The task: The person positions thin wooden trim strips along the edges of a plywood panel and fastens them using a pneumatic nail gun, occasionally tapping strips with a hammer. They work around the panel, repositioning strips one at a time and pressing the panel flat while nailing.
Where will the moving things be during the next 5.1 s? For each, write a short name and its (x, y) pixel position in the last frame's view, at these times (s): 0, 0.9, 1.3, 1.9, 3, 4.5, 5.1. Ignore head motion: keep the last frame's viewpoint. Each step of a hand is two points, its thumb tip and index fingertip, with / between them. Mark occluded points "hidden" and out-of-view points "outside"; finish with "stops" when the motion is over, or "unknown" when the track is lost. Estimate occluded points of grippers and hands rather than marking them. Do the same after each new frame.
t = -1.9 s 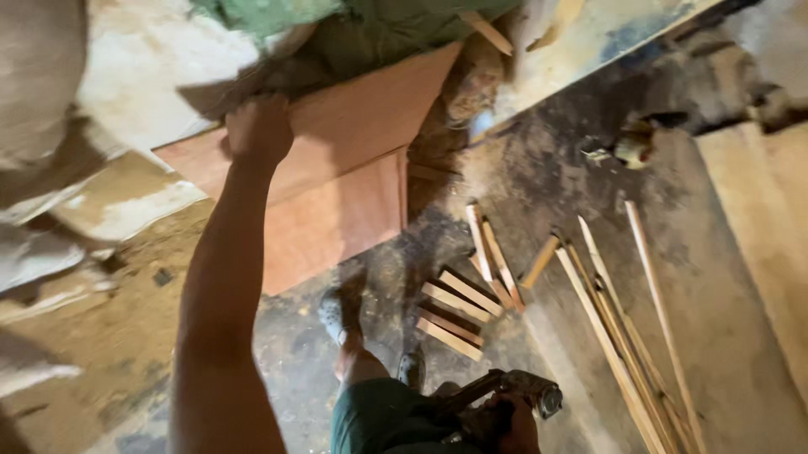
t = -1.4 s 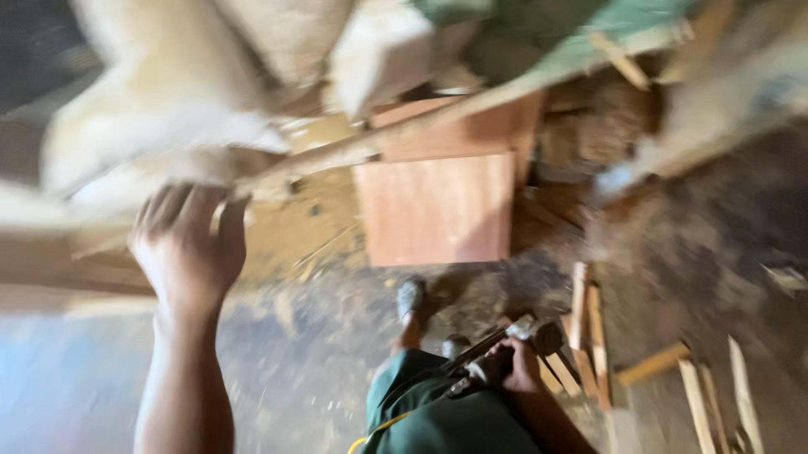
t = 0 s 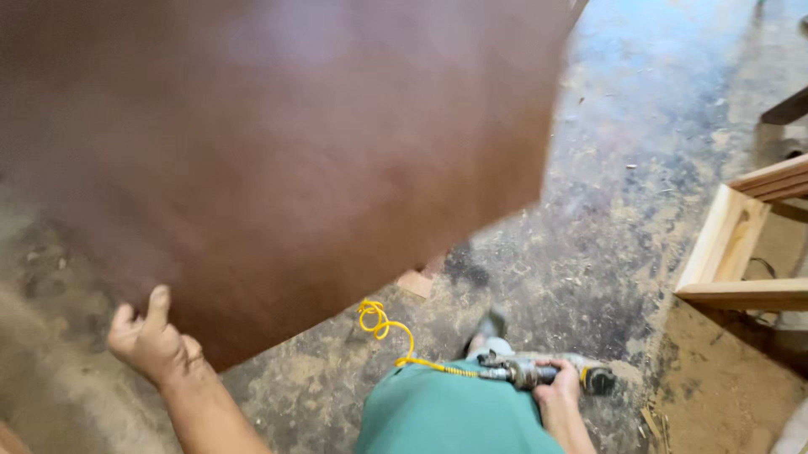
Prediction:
reddish-brown plywood sheet: (284, 145) (275, 159) (227, 144) (227, 137) (209, 170) (215, 148) (214, 148)
pneumatic nail gun: (545, 372) (594, 198) (567, 155) (448, 104) (425, 110) (389, 158) (397, 156)
yellow coiled air hose: (381, 328) (436, 241) (406, 211) (383, 174) (378, 167) (383, 174) (387, 181)
left hand: (162, 288)/(159, 284) (345, 217)/(351, 222) (319, 173)/(330, 175) (327, 160)/(338, 163) (262, 231)/(265, 232) (309, 208)/(318, 226) (212, 266)/(198, 293)
right hand: (551, 355)/(546, 357) (588, 186)/(588, 187) (565, 145)/(565, 146) (446, 99)/(444, 97) (423, 111)/(416, 103) (395, 165)/(388, 163) (399, 167)/(391, 163)

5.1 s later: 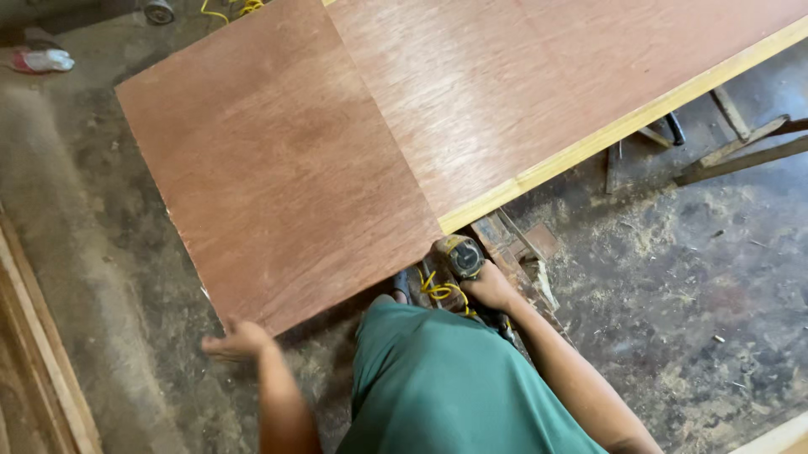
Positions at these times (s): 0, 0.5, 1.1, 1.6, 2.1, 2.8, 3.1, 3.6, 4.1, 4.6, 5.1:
reddish-brown plywood sheet: (278, 160) (261, 162) (288, 162) (303, 167) (296, 182) (302, 182) (301, 185) (305, 182) (305, 182) (306, 181) (269, 166)
pneumatic nail gun: (467, 267) (476, 278) (475, 303) (459, 290) (465, 288) (461, 288) (463, 287) (462, 288) (461, 285) (460, 288) (487, 237)
yellow coiled air hose: (441, 290) (433, 293) (438, 279) hidden hidden hidden hidden hidden hidden hidden (450, 266)
left hand: (222, 307)/(198, 333) (382, 205)/(365, 175) (409, 191)/(396, 160) (404, 198)/(392, 169) (405, 198)/(391, 171) (404, 199)/(391, 170) (403, 199)/(391, 171) (404, 199)/(391, 170) (401, 200)/(391, 172) (400, 202)/(388, 175) (410, 199)/(388, 171)
right hand: (462, 284)/(456, 269) (472, 299)/(467, 275) (471, 323)/(465, 306) (459, 309)/(457, 292) (464, 313)/(460, 296) (458, 310)/(457, 293) (461, 309)/(457, 293) (458, 310)/(455, 297) (460, 308)/(457, 295) (460, 310)/(457, 299) (481, 242)/(479, 225)

